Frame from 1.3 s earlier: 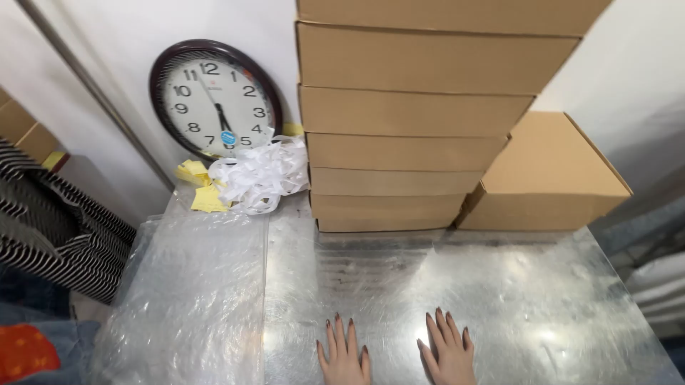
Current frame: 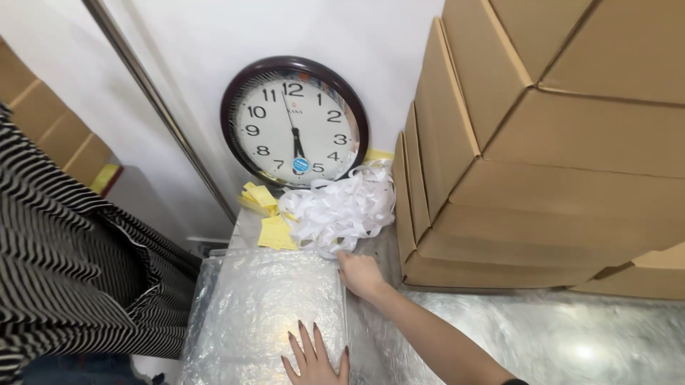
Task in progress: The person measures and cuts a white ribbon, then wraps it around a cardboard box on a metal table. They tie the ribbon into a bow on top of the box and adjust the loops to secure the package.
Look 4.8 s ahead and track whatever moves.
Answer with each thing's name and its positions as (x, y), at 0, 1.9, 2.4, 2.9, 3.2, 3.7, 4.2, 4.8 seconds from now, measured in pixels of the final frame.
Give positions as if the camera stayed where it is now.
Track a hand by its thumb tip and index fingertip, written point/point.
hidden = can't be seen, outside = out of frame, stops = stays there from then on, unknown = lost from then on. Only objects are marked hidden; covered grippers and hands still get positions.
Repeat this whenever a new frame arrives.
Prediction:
white ribbon: (337, 219) (400, 315) (416, 336) (460, 375) (480, 374) (500, 359) (496, 313) (530, 327)
left hand: (348, 346)/(313, 323) (410, 333)/(416, 335) outside (424, 324)/(426, 347) (449, 332)/(449, 338) (388, 283)/(395, 299) (353, 246)/(360, 260) (425, 317)/(412, 335)

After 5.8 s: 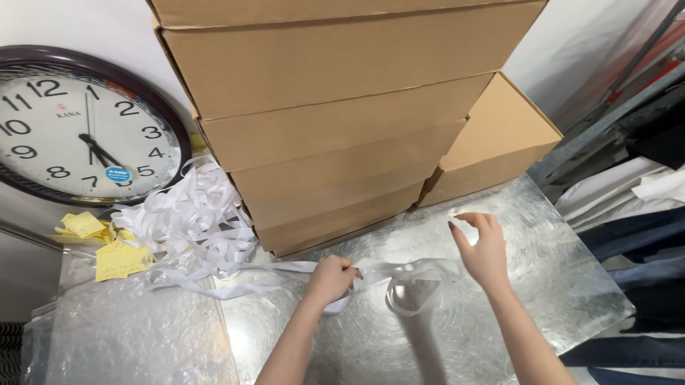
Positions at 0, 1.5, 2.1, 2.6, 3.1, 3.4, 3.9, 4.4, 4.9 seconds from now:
white ribbon: (380, 269) (344, 273) (343, 265) (352, 252) (376, 265) (381, 247) (359, 272) (388, 270) (383, 290)
left hand: (354, 269)/(355, 281) (324, 257)/(337, 264) (336, 247)/(363, 256) (356, 245)/(369, 224) (348, 296)/(355, 306) (251, 292)/(260, 303) (184, 306)/(194, 308) (376, 262)/(378, 267) (381, 319)/(380, 338)
right hand: (447, 229)/(452, 222) (383, 255)/(382, 257) (330, 293)/(330, 283) (336, 276)/(338, 298) (468, 178)/(456, 197) (605, 161)/(599, 162) (518, 190)/(511, 192) (393, 232)/(373, 244) (387, 240)/(373, 255)

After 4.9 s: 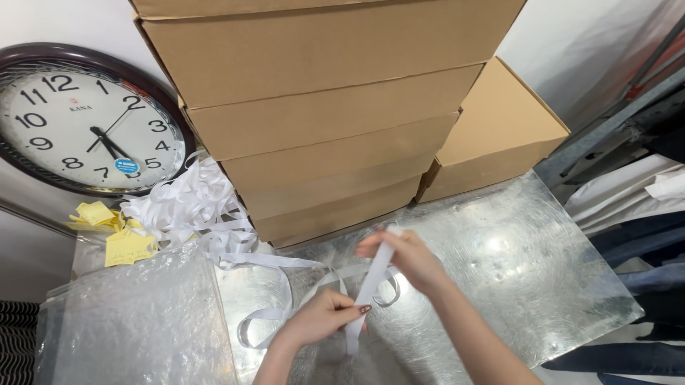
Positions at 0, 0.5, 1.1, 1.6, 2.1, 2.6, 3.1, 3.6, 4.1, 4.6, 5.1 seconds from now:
white ribbon: (370, 283) (376, 273) (385, 266) (366, 265) (378, 261) (369, 260) (333, 264) (309, 283) (353, 275) (352, 282) (340, 281)
left hand: (367, 312)/(366, 330) (329, 287)/(340, 259) (307, 279)/(307, 281) (348, 268)/(350, 277) (333, 284)/(313, 275) (298, 295)/(299, 293) (196, 296)/(210, 305) (115, 352)/(62, 353) (336, 282)/(338, 264) (323, 294)/(325, 299) (248, 311)/(246, 326)
right hand: (376, 234)/(361, 248) (471, 284)/(476, 299) (533, 221)/(530, 221) (448, 254)/(454, 218) (468, 245)/(457, 246) (447, 269)/(453, 243) (421, 257)/(421, 261) (383, 265)/(390, 276) (376, 277)/(375, 281) (380, 277)/(383, 285) (426, 259)/(428, 267)

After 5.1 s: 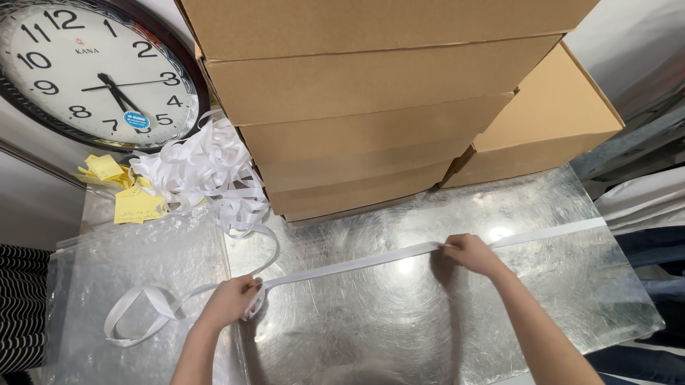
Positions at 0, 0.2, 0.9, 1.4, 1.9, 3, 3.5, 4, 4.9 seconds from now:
white ribbon: (353, 264) (353, 259) (358, 260) (356, 258) (350, 270) (361, 271) (352, 278) (349, 290) (352, 292)
left hand: (257, 286)/(254, 301) (249, 288)/(249, 303) (233, 291)/(232, 292) (324, 291)/(310, 262) (310, 306)/(297, 278) (309, 307)/(291, 280) (295, 318)/(276, 292) (285, 334)/(261, 310) (303, 298)/(281, 276)
right hand: (445, 251)/(445, 259) (471, 238)/(471, 248) (477, 237)/(488, 219) (403, 273)/(407, 244) (398, 291)/(400, 262) (422, 266)/(428, 240) (423, 271)/(429, 244) (418, 284)/(422, 256) (433, 265)/(439, 234)

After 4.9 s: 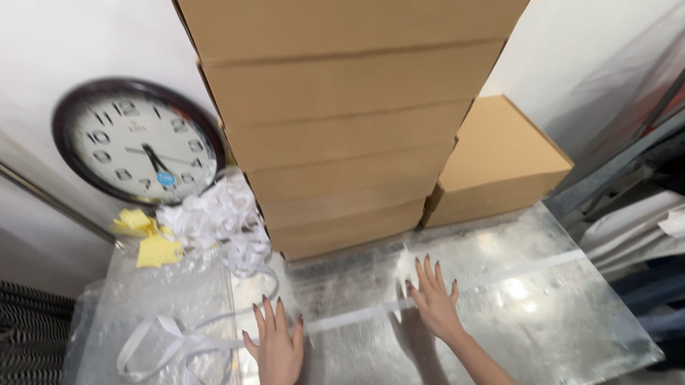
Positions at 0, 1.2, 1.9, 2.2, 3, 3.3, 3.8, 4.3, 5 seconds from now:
flat brown cardboard box: hidden outside outside outside (406, 120) (503, 303) outside (424, 370) (395, 324)
left hand: (299, 320)/(280, 301) outside outside outside unknown
right hand: (412, 286)/(417, 259) outside outside outside outside outside outside outside/(555, 357) (513, 340)/(497, 299)

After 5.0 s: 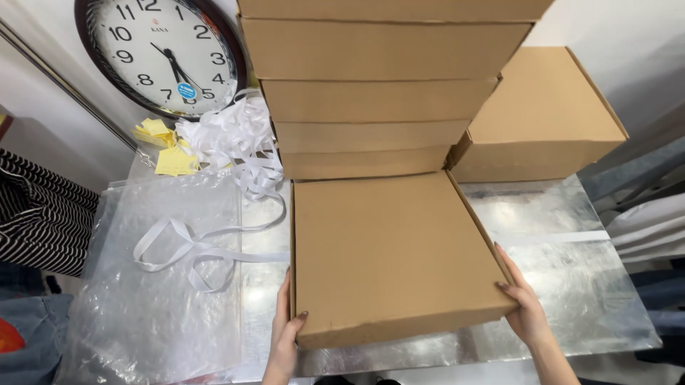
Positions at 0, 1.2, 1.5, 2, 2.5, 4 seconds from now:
white ribbon: (214, 251) (230, 259) (239, 249) (239, 253) (246, 245) (359, 220)
left hand: (303, 317)/(290, 272) (242, 256)/(247, 261) (245, 253)/(249, 250) (246, 247)/(249, 253) (241, 232)/(244, 235) (437, 205)/(442, 214)
right hand: (502, 287)/(496, 249) (377, 254)/(389, 228) (378, 254)/(390, 229) (377, 253)/(389, 228) (377, 252)/(389, 227) (525, 243)/(530, 258)

